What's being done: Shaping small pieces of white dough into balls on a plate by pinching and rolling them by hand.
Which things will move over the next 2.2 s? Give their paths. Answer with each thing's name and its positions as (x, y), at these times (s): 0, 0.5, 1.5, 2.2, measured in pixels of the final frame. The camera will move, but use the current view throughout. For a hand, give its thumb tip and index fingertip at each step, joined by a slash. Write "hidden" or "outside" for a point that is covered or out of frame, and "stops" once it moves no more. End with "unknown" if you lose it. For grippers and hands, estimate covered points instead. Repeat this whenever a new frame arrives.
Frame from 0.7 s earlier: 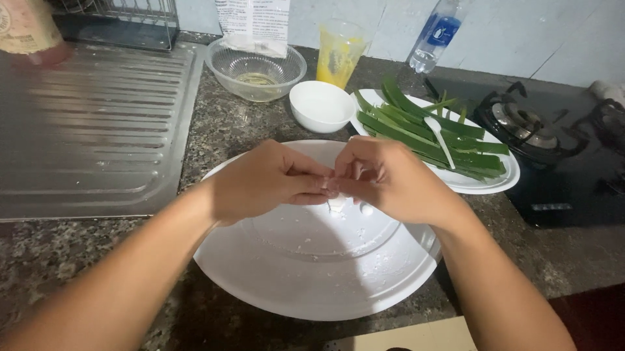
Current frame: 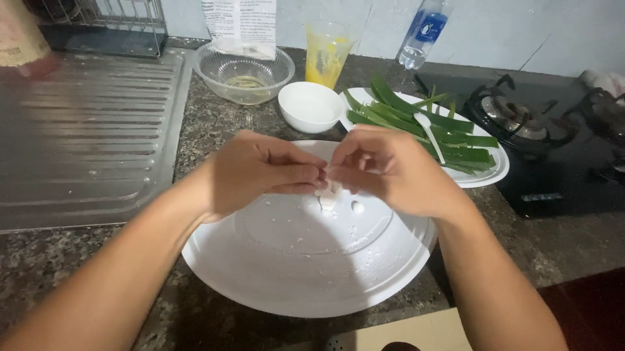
small piece of white dough: (325, 177) (377, 240) (316, 276) hidden
left hand: (317, 175)/(326, 164) (294, 178)/(297, 194) (303, 194)/(270, 208) (310, 179)/(296, 199)
right hand: (338, 174)/(334, 176) (354, 320)/(344, 229) (278, 331)/(286, 260) (319, 234)/(313, 212)

